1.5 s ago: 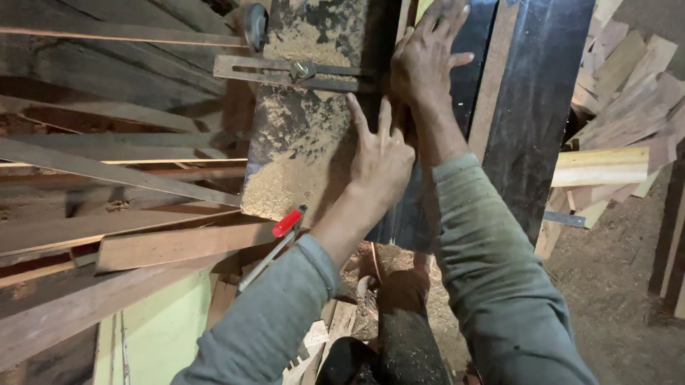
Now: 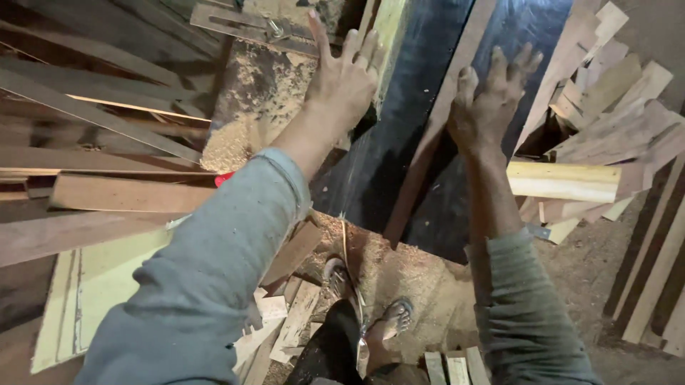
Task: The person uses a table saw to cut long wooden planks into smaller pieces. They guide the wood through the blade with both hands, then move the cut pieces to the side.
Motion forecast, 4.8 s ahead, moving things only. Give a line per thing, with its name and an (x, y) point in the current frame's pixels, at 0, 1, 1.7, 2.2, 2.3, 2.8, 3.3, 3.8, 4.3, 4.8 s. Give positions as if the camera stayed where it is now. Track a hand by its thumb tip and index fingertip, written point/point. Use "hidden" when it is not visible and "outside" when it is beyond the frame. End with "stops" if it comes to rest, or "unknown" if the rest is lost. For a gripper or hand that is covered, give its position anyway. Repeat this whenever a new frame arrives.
thick yellowish wooden plank: (387, 48) (386, 3) outside outside outside outside outside outside outside outside
left hand: (359, 76)/(384, 43) (360, 67)/outside (341, 79)/(339, 8) (334, 27)/(358, 57) (332, 29)/(356, 57) (346, 46)/(358, 45) (345, 50)/(359, 51) (346, 52)/(355, 41) (352, 59)/(358, 47) (356, 64)/(355, 40)
right hand: (470, 66)/(495, 46) (385, 12)/outside (386, 7)/outside outside outside outside outside outside outside outside

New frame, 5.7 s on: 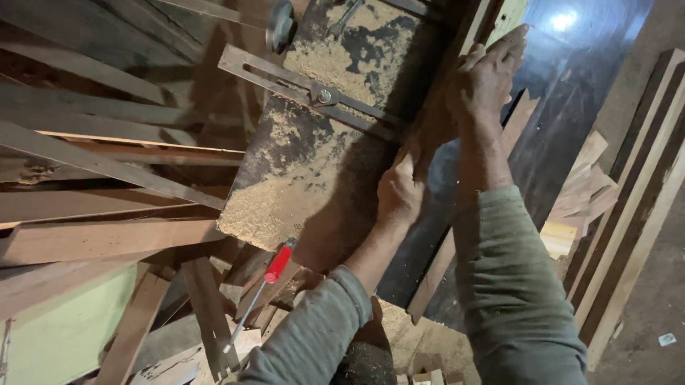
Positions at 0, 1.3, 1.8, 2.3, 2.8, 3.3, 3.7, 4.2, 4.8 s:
thick yellowish wooden plank: (506, 19) (514, 8) outside outside outside outside (601, 163) outside outside
left hand: (420, 173)/(419, 144) (421, 177)/(419, 144) (425, 161)/(416, 133) (425, 160)/(412, 133) (421, 168)/(422, 131) (427, 159)/(424, 128) (427, 180)/(408, 146) outside outside
right hand: (480, 45)/(525, 28) (492, 30)/(536, 10) (494, 14)/outside outside outside outside (680, 197)/(659, 157) outside outside

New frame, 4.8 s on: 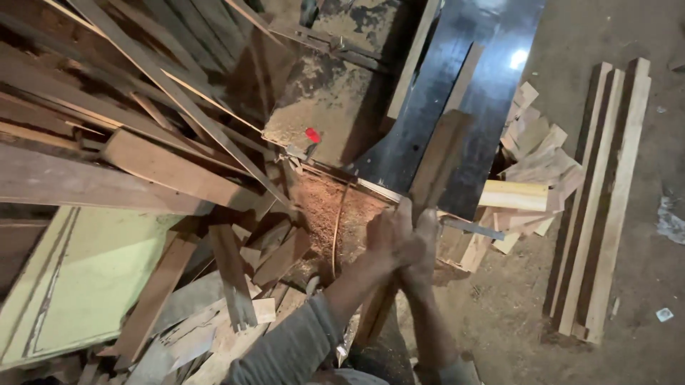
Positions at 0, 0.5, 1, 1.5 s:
thick yellowish wooden plank: (412, 219) (396, 210) (378, 235) (392, 171)
left hand: (427, 220)/(407, 218) (390, 281)/(391, 283) (354, 312)/(357, 297) (366, 240)/(359, 232)
right hand: (397, 245)/(409, 212) (386, 206)/(397, 196) (369, 234)/(385, 214) (393, 148)/(401, 146)

